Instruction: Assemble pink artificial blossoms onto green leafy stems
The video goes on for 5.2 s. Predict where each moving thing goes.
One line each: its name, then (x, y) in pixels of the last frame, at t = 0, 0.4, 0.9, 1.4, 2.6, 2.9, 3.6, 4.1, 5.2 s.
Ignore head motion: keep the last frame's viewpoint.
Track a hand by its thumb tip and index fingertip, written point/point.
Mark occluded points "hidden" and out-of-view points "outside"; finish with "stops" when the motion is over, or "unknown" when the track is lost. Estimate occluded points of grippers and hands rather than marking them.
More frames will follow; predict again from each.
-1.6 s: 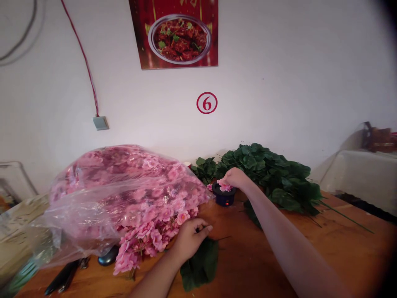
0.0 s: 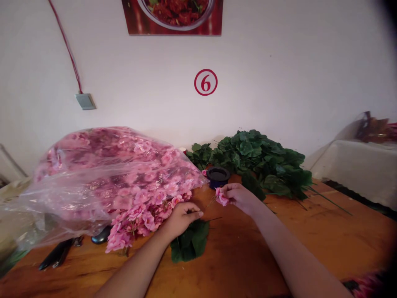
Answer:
green leafy stem: (191, 239) (191, 240) (191, 240) (191, 240) (195, 239) (202, 230) (204, 213) (198, 200) (198, 205)
pink blossom cluster: (221, 196) (221, 197) (220, 203) (219, 211) (221, 205) (225, 196) (235, 190) (232, 187) (233, 216)
left hand: (203, 214)/(201, 217) (202, 214)/(201, 218) (203, 215)/(201, 219) (203, 215)/(200, 219) (204, 220)/(204, 211) (207, 221)/(204, 202) (192, 199)/(199, 204) (186, 192)/(190, 208) (181, 190)/(187, 206)
right hand: (222, 196)/(224, 194) (221, 196)/(223, 194) (217, 209)/(212, 198) (213, 211)/(216, 216) (216, 208)/(220, 210) (220, 198)/(220, 197) (224, 188)/(225, 185) (229, 179)/(224, 182) (218, 204)/(221, 209)

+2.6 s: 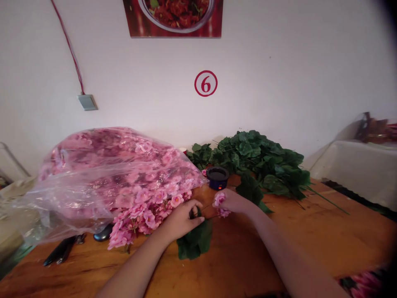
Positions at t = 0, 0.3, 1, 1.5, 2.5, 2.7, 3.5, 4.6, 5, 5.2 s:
green leafy stem: (195, 238) (202, 229) (204, 212) (199, 199) (198, 204) (198, 205) (195, 204) (197, 202) (201, 203) (203, 203)
pink blossom cluster: (221, 204) (225, 196) (234, 190) (232, 187) (232, 214) (233, 214) (233, 220) (235, 216) (237, 215) (239, 214)
left hand: (204, 219)/(204, 210) (206, 220)/(204, 201) (193, 198)/(200, 203) (186, 192)/(190, 207) (181, 190)/(187, 205) (183, 191)/(188, 205) (187, 190)/(195, 199) (181, 191)/(193, 203) unknown
right hand: (215, 208)/(219, 209) (220, 198)/(220, 197) (224, 187)/(225, 185) (228, 178)/(223, 181) (217, 203)/(221, 208) (216, 200)/(218, 203) (213, 214)/(213, 207) (211, 196)/(212, 201) (215, 198)/(214, 200) (217, 198)/(216, 200)

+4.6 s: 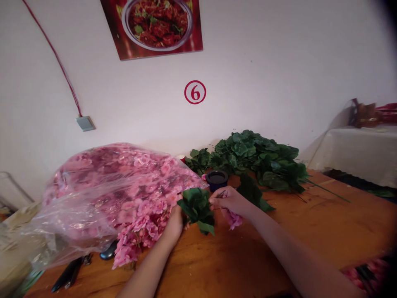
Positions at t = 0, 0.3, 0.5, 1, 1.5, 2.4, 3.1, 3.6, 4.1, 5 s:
green leafy stem: (197, 208) (201, 209) (203, 208) (201, 218) (202, 234) (204, 231) (202, 240) (200, 251) (199, 247) (196, 239)
pink blossom cluster: (234, 218) (237, 216) (239, 215) (234, 222) (235, 226) (236, 228) (234, 226) (226, 211) (227, 216) (228, 228)
pink blossom cluster: hidden hidden hidden hidden hidden hidden hidden hidden (169, 214) (195, 207)
right hand: (209, 201)/(212, 205) (213, 202)/(214, 204) (215, 202)/(215, 203) (212, 213)/(209, 210) (210, 216)/(205, 207) (210, 214)/(208, 208) (214, 219)/(212, 216) (183, 219)/(177, 219) (173, 207)/(166, 207) (198, 214)/(197, 195)

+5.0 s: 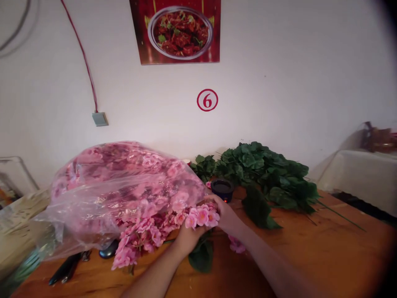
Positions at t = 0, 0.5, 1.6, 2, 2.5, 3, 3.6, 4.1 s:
pink blossom cluster: (236, 244) (238, 251) (238, 249) (237, 248) (237, 248) (237, 248) (235, 233) (234, 232)
pink blossom cluster: (202, 217) (205, 225) (203, 224) (201, 223) (200, 225) (210, 215) (226, 179) (225, 182)
left hand: (214, 226)/(212, 214) (211, 227)/(213, 219) (211, 225)/(214, 225) (208, 227)/(214, 228) (206, 227)/(211, 231) stops
right hand: (206, 224)/(205, 204) (208, 227)/(202, 212) (204, 227)/(200, 215) (207, 227)/(195, 215) (210, 225)/(198, 226) (219, 212)/(209, 215) (227, 176)/(225, 181) (228, 179)/(225, 183)

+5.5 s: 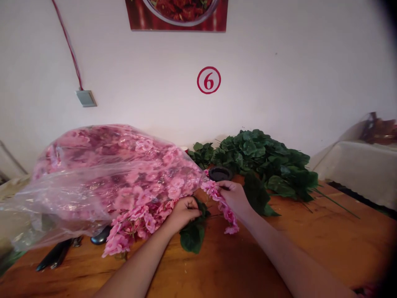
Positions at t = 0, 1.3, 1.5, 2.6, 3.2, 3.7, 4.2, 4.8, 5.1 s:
green leafy stem: (194, 230) (194, 232) (194, 230) (193, 233) (195, 223) (197, 222) (199, 224) (201, 225) (203, 225)
pink blossom cluster: (230, 219) (231, 225) (231, 224) (231, 230) (232, 215) (234, 217) (232, 215) (235, 220) (235, 216)
pink blossom cluster: (212, 190) (211, 194) (211, 194) (207, 198) (204, 185) (204, 182) (206, 185) (207, 186) (212, 189)
left hand: (202, 213)/(196, 211) (203, 212)/(197, 212) (203, 212)/(198, 212) (206, 216)/(199, 216) (200, 201)/(194, 206) (196, 200)/(193, 203) (197, 203)/(195, 205) (198, 205)/(196, 206) (203, 210)/(203, 210)
right hand: (215, 187)/(213, 186) (209, 208)/(212, 193) (209, 206)/(212, 194) (209, 210)/(207, 199) (219, 185)/(214, 182) (223, 211)/(219, 206) (224, 205)/(222, 205) (219, 205)/(225, 209) (219, 198)/(219, 199)

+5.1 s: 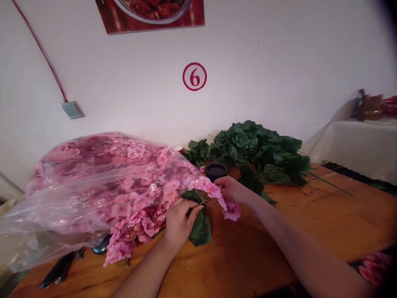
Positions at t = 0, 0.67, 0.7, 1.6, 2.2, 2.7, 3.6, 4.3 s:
green leafy stem: (201, 223) (202, 216) (202, 216) (204, 215) (206, 223) (204, 225) (198, 229) (197, 230)
pink blossom cluster: (231, 209) (236, 204) (236, 204) (230, 201) (229, 205) (224, 209) (222, 213) (220, 215)
pink blossom cluster: (206, 186) (215, 194) (215, 194) (226, 216) (231, 224) (225, 226) (223, 232) (222, 233)
left hand: (199, 208)/(199, 208) (191, 201)/(191, 188) (191, 201)/(190, 187) (194, 217)/(200, 214) (203, 214)/(210, 220) (208, 221)/(207, 209) (201, 210)/(198, 211) (203, 208)/(196, 210)
right hand: (214, 194)/(215, 195) (223, 188)/(221, 192) (223, 188)/(221, 192) (219, 196)/(214, 195) (216, 198)/(213, 197) (215, 204)/(212, 203) (213, 208)/(210, 208) (211, 207)/(207, 206)

